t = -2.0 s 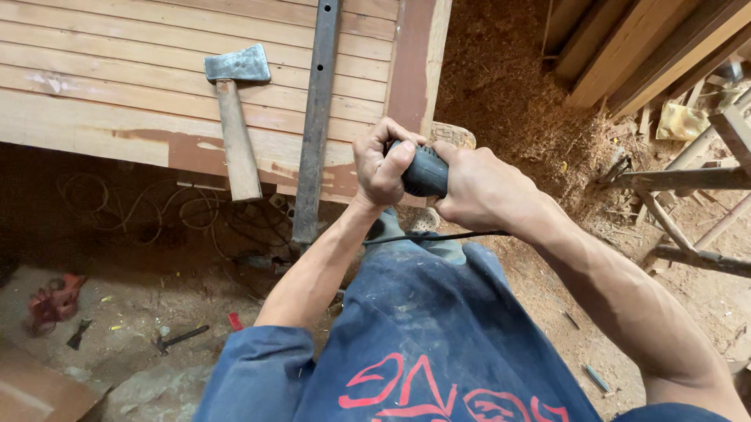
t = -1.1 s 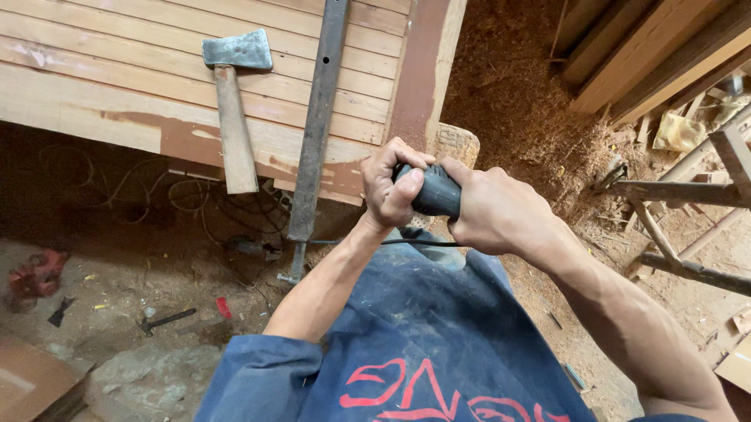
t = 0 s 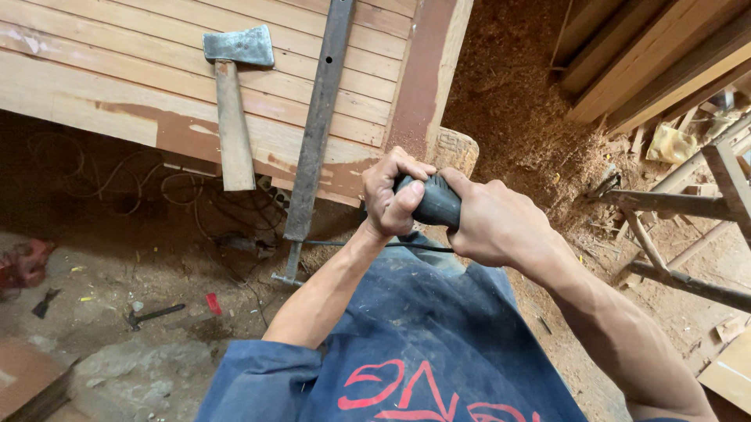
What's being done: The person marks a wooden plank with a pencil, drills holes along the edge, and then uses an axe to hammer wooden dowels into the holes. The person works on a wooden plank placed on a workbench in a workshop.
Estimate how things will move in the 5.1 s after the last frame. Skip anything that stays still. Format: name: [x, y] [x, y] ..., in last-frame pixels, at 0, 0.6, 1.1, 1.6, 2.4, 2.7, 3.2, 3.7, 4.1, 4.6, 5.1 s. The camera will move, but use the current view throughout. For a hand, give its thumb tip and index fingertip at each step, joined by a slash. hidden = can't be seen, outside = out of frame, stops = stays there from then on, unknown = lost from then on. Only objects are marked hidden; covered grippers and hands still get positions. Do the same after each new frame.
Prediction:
dark teal corded electric drill: [437, 203] [438, 197] [439, 204] [440, 202] [439, 203] [437, 200] [439, 201] [432, 204] [442, 211] [461, 200] [440, 207]
left hand: [416, 186]/[420, 178] [417, 179]/[424, 172] [420, 190]/[422, 179] [420, 189]/[424, 179] [421, 188]/[425, 178] [419, 187]/[423, 178] [421, 187]/[424, 178] [414, 199]/[417, 189] [422, 178]/[425, 178] [420, 166]/[417, 159] [390, 151]/[411, 156]
right hand: [462, 233]/[444, 178] [458, 227]/[439, 181] [461, 235]/[445, 173] [457, 235]/[444, 183] [462, 230]/[442, 180] [461, 230]/[443, 188] [462, 230]/[442, 181] [449, 240]/[432, 190] [438, 241]/[438, 182] [460, 241]/[467, 200] [466, 250]/[442, 232]

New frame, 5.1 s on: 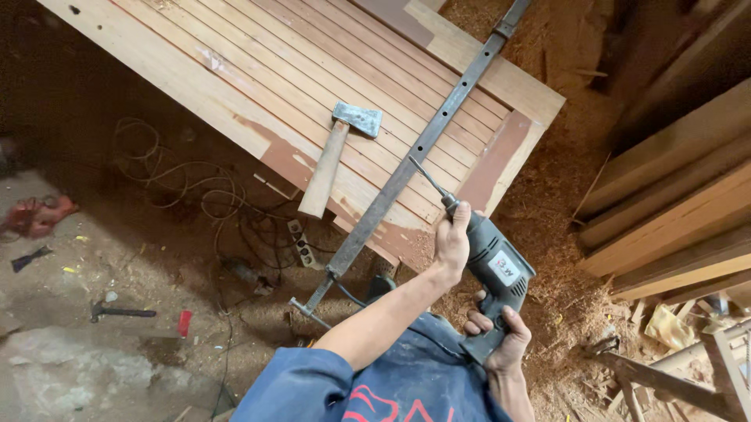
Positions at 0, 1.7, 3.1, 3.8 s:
dark teal corded electric drill: [493, 264] [680, 270] [557, 53] [543, 67]
left hand: [464, 204]/[477, 215] [36, 148]/[16, 147] [449, 136]/[439, 121] [553, 26]/[542, 38]
right hand: [509, 310]/[487, 290] [701, 267]/[681, 241] [544, 74]/[553, 70] [535, 84]/[539, 78]

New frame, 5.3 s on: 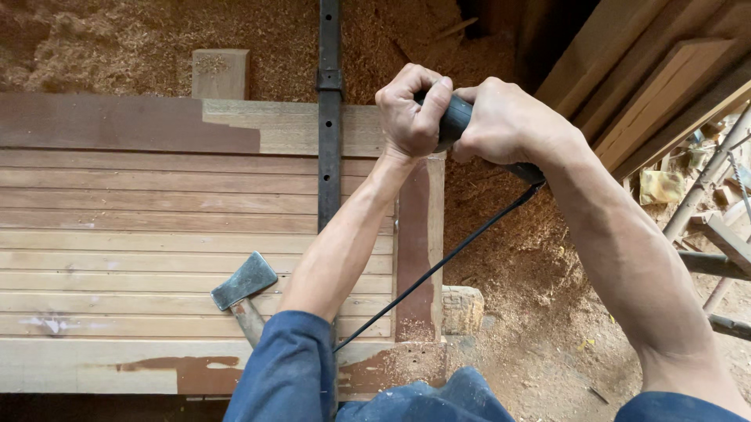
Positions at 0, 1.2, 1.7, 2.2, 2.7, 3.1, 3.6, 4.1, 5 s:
dark teal corded electric drill: [455, 120] [458, 127] [457, 129] [458, 125] [439, 175] [450, 154] [465, 138] [463, 139] [458, 138]
left hand: [444, 81]/[441, 88] [447, 93]/[444, 100] [445, 95]/[442, 102] [444, 96]/[441, 103] [437, 136]/[434, 139] [442, 128]/[440, 128] [458, 90]/[460, 96] [461, 93]/[460, 97] [455, 91]/[460, 95]
right hand: [463, 154]/[465, 130] [460, 165]/[460, 133] [458, 164]/[456, 137] [457, 163]/[457, 139] [438, 195]/[429, 166] [445, 188]/[446, 161] [444, 175]/[460, 151] [442, 175]/[460, 137] [447, 180]/[458, 154]

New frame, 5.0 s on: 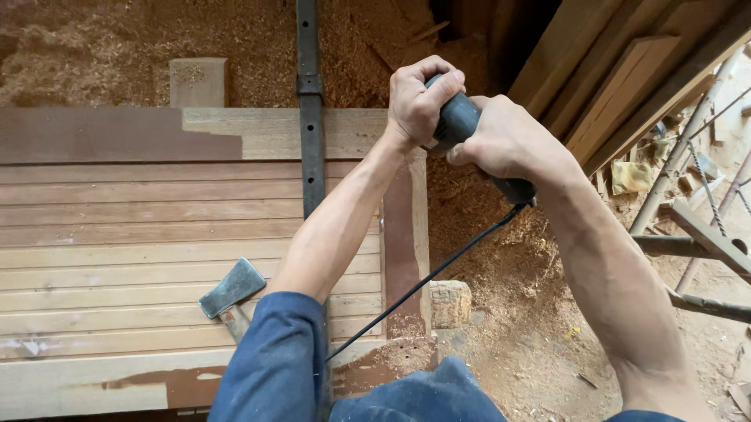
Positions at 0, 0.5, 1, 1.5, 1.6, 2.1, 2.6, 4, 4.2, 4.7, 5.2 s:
dark teal corded electric drill: [460, 120] [447, 120] [450, 126] [452, 122] [452, 120] [455, 127] [452, 130] [454, 125] [447, 161] [459, 152] [488, 138]
left hand: [455, 74]/[458, 79] [436, 73]/[442, 82] [436, 81]/[445, 88] [435, 80]/[445, 85] [436, 78]/[446, 84] [439, 87]/[448, 92] [435, 90]/[445, 94] [432, 90]/[442, 91] [435, 120]/[442, 116] [444, 124]/[449, 125] [470, 94]/[476, 99]
right hand: [453, 159]/[461, 135] [446, 158]/[458, 137] [448, 169]/[459, 134] [446, 167]/[456, 134] [447, 166]/[457, 131] [447, 171]/[456, 131] [447, 174]/[458, 135] [453, 169]/[462, 129] [438, 194]/[439, 143] [454, 191]/[460, 155] [468, 175]/[483, 128]

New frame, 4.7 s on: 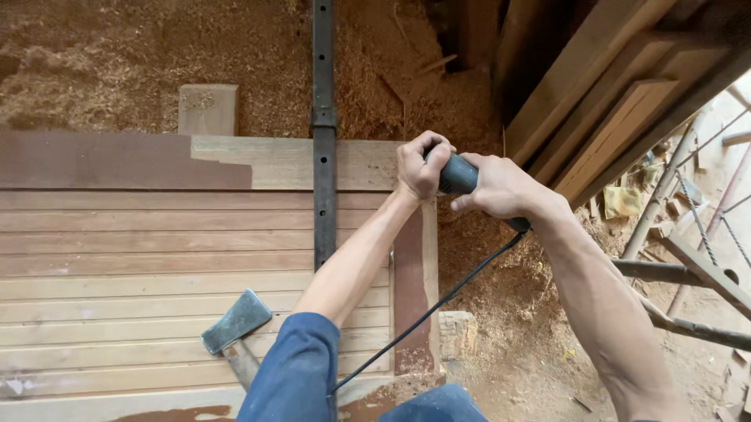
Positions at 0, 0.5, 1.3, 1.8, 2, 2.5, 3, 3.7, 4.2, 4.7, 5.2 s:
dark teal corded electric drill: [459, 175] [484, 162] [465, 164] [462, 157] [458, 157] [459, 157] [460, 160] [460, 159] [457, 155] [457, 177] [492, 169]
left hand: [444, 149]/[449, 150] [472, 122]/[476, 126] [465, 126]/[470, 130] [457, 115]/[463, 117] [453, 114]/[460, 117] [450, 119]/[457, 121] [451, 123]/[456, 122] [448, 125]/[452, 121] [438, 125]/[442, 124] [437, 141]/[436, 141] [438, 135]/[439, 136]
right hand: [454, 212]/[459, 177] [471, 196]/[483, 153] [465, 199]/[472, 168] [468, 193]/[470, 170] [468, 193]/[469, 170] [471, 196]/[471, 160] [472, 195]/[468, 147] [475, 191]/[466, 144] [468, 190]/[460, 150] [459, 201]/[451, 165] [453, 201]/[450, 163]

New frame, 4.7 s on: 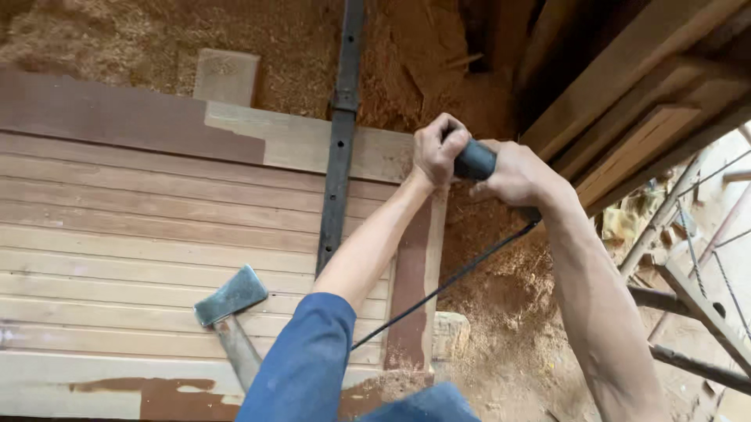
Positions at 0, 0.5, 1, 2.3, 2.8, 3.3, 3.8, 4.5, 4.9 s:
dark teal corded electric drill: [475, 162] [512, 158] [450, 8] [213, 204] [213, 204] [213, 204] hidden hidden hidden
left hand: [464, 119]/[462, 119] [466, 113]/[466, 114] [350, 107]/[369, 64] outside outside outside outside outside outside
right hand: [476, 185]/[474, 147] [471, 184]/[474, 144] [394, 196]/[398, 129] [278, 379]/[272, 361] [242, 398]/[236, 379] outside/[221, 420] outside outside [149, 397]/[165, 381]

